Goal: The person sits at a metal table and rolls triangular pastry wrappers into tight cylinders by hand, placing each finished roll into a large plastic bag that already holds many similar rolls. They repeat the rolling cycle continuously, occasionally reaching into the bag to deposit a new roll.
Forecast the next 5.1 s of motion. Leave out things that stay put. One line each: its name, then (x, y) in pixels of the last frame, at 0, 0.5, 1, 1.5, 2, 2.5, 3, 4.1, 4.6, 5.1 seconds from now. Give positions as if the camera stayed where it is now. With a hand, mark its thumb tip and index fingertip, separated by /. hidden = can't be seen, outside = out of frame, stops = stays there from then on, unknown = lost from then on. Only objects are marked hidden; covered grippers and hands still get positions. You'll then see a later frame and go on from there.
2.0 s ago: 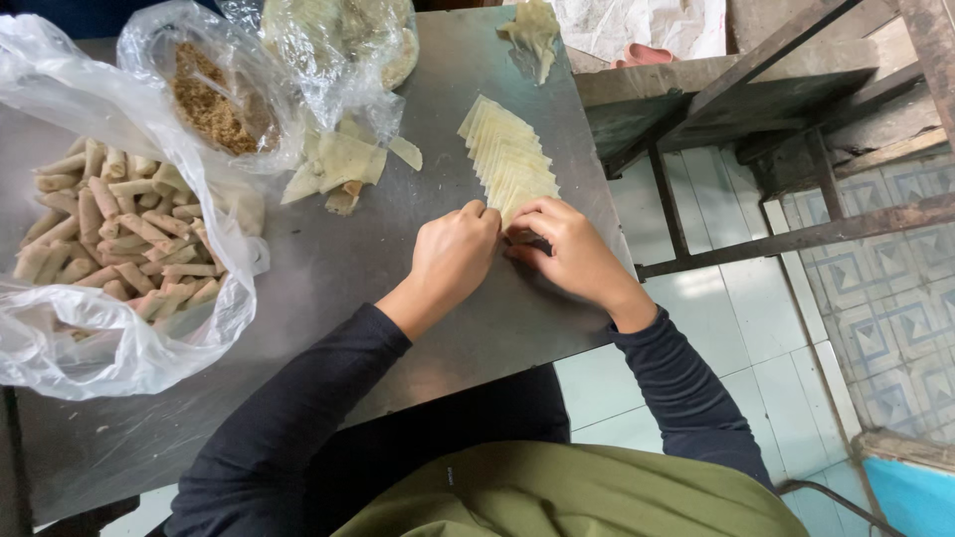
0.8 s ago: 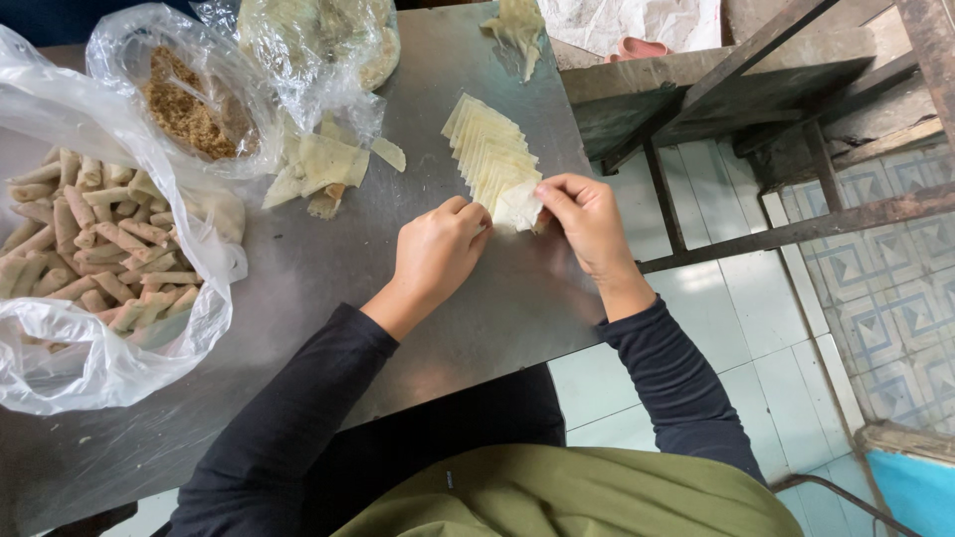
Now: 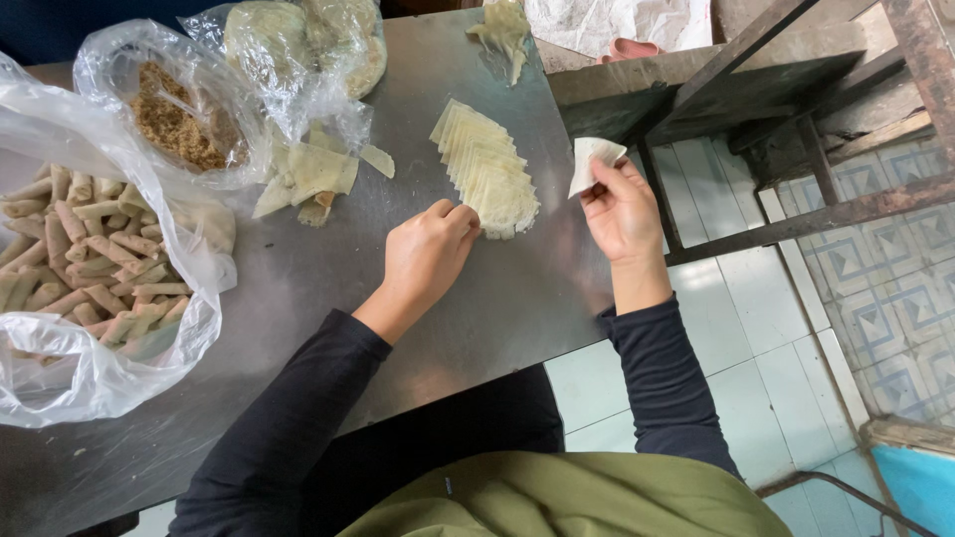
pale triangular pastry wrapper: hidden (469, 277) (469, 277) (469, 277) (463, 273) (516, 217) (511, 197) (508, 213) stops
pale blunt-tipped pastry wrapper: (592, 161) (487, 205) (499, 210) (502, 214) (503, 212) hidden hidden hidden hidden hidden
left hand: (475, 230)/(468, 226) (473, 209)/(480, 182) (492, 223)/(477, 197) (478, 224)/(448, 196) (455, 288)/(442, 285) (494, 210)/(486, 215) (489, 205)/(484, 204) (486, 229)/(468, 210) (498, 226)/(440, 174) (509, 223)/(445, 161)
right hand: (601, 159)/(599, 149) (511, 206)/(501, 181) (513, 205)/(516, 195) (511, 196)/(521, 186) (475, 293)/(486, 281) (536, 214)/(544, 191) (528, 190)/(526, 176) (559, 152)/(539, 132) (544, 86)/(504, 55) (558, 186)/(511, 177)

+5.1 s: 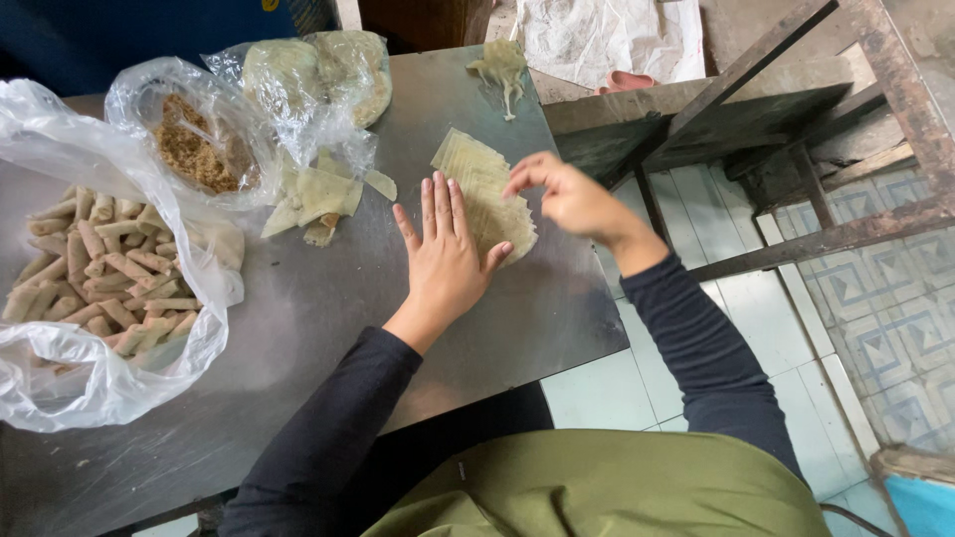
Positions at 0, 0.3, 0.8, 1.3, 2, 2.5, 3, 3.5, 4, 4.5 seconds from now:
right hand: (556, 210)/(511, 201) (539, 228)/(495, 221) (549, 208)/(492, 225) (536, 175)/(482, 177) (569, 130)/(525, 121) (533, 231)/(497, 219) (531, 203)/(481, 214) (519, 126)/(463, 138) (537, 103)/(499, 84) (531, 170)/(476, 171)

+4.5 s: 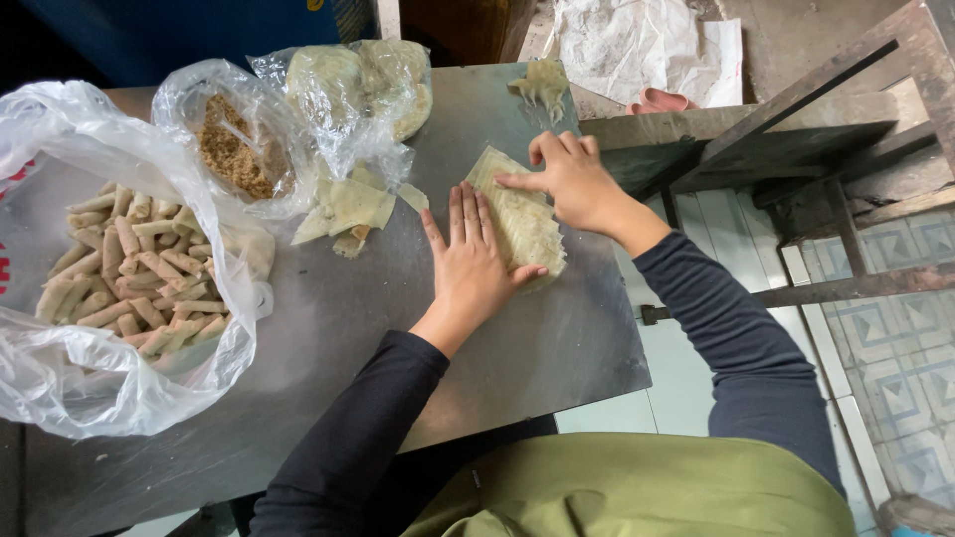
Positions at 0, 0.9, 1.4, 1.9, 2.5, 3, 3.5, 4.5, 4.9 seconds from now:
pale triangular pastry wrapper: (536, 252) (536, 252) (536, 252) (536, 252) (536, 252) (538, 259) (429, 296) (409, 317) (409, 317)
small clear plastic spoon: (246, 140) (246, 140) (246, 140) (246, 140) (246, 140) (246, 140) (246, 140) (248, 101) (249, 106)
left hand: (545, 272)/(476, 194) (546, 272)/(476, 195) (548, 273)/(475, 192) (503, 280)/(471, 195) (501, 290)/(481, 271) (512, 269)/(503, 261) (406, 294)/(402, 286) (402, 315)/(398, 298) (367, 301)/(329, 257)
right hand: (560, 187)/(504, 184) (535, 125)/(477, 139) (550, 156)/(515, 136) (568, 269)/(515, 268) (573, 262)/(580, 248) (563, 247)/(574, 244) (467, 285)/(473, 277) (249, 87)/(250, 82) (251, 74)/(242, 73)

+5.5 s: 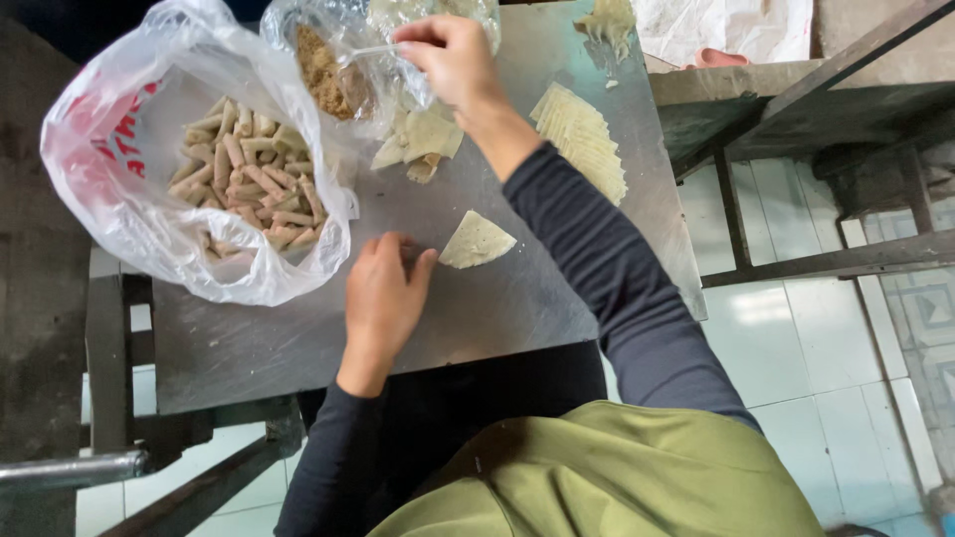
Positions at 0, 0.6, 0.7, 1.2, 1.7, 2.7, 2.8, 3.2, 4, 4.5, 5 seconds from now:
small clear plastic spoon: (370, 52) (517, 213) (515, 218) (508, 236) (533, 234) (335, 63) stops
left hand: (431, 255)/(409, 245) (447, 248)/(440, 241) (447, 245)/(439, 239) (445, 245)/(434, 233) (450, 244)/(442, 231) (475, 246)/(474, 242) (476, 247)/(476, 242) (474, 255)/(481, 238) (474, 252)/(477, 248) (473, 237)/(469, 227) (475, 239)/(464, 239)
right hand: (393, 40)/(386, 28) (560, 211)/(552, 204) (557, 215)/(549, 210) (560, 237)/(533, 230) (601, 243)/(570, 232) (504, 202)/(501, 181) (520, 231)/(520, 215) (516, 235)/(520, 232) (492, 252)/(480, 235) (491, 235)/(494, 218) (486, 234)/(496, 226)

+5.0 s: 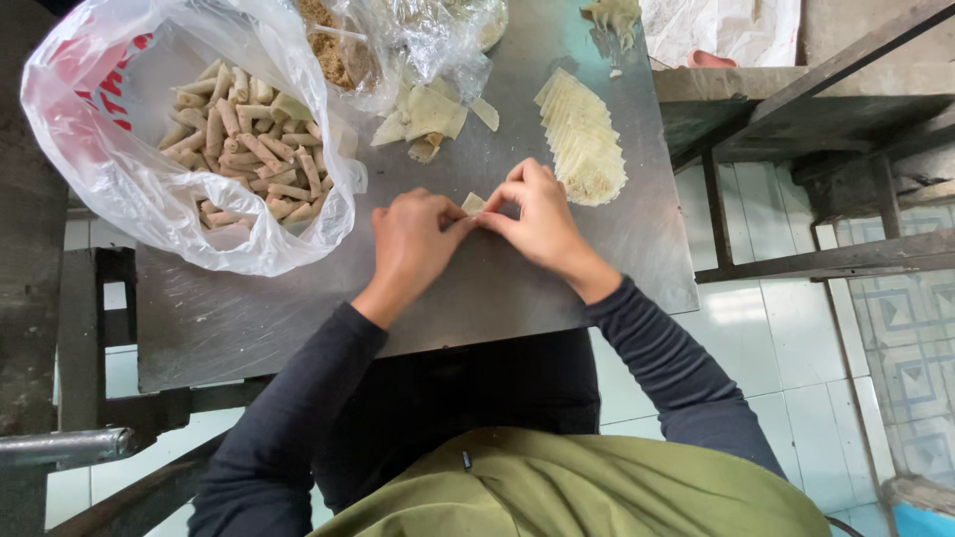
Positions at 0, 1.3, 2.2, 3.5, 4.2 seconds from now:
pale triangular pastry wrapper: (475, 210) (462, 182) hidden hidden hidden
pale blunt-tipped pastry wrapper: (592, 179) (592, 179) (582, 172) (480, 212) (474, 220)
left hand: (469, 226)/(459, 225) (452, 161)/(431, 145) (507, 267)/(513, 218) (460, 233)/(442, 228) (454, 224)/(437, 208)
right hand: (481, 222)/(491, 213) (470, 154)/(484, 141) (579, 187)/(580, 185) (454, 102)/(454, 84) (347, 16)/(343, 15)

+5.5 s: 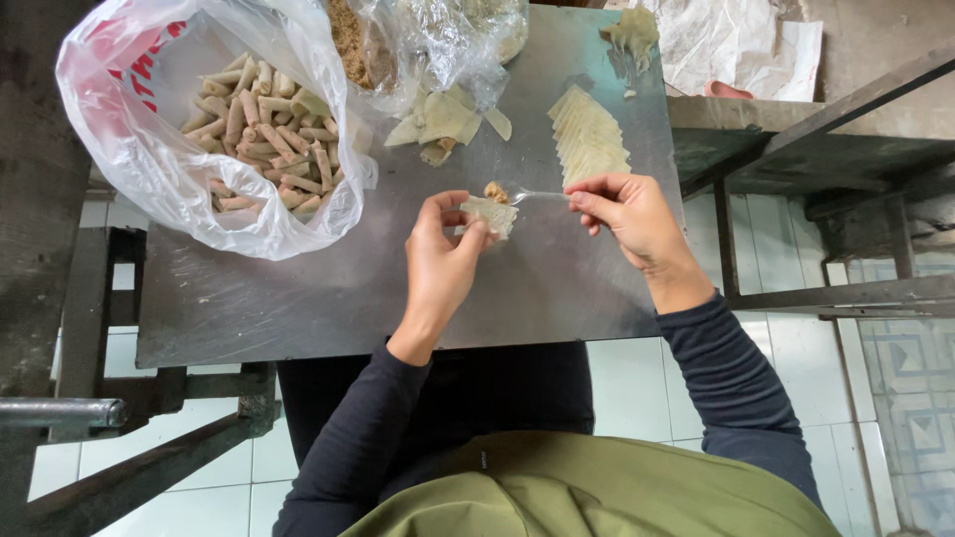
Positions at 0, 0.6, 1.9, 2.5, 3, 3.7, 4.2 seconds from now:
small clear plastic spoon: (534, 194) (571, 188) (521, 217) (439, 128) (361, 43) stops
left hand: (477, 219)/(464, 193) (462, 229)/(447, 214) (450, 236)/(442, 239) (458, 233)/(457, 225) (479, 236)/(476, 226) (478, 253)/(478, 239) (470, 242)/(471, 235)
right hand: (577, 198)/(569, 192) (616, 190)/(609, 184) (567, 220)/(551, 215) (476, 53)/(479, 51) (506, 182)/(507, 167) (502, 227)/(505, 214) (490, 248)/(482, 231)

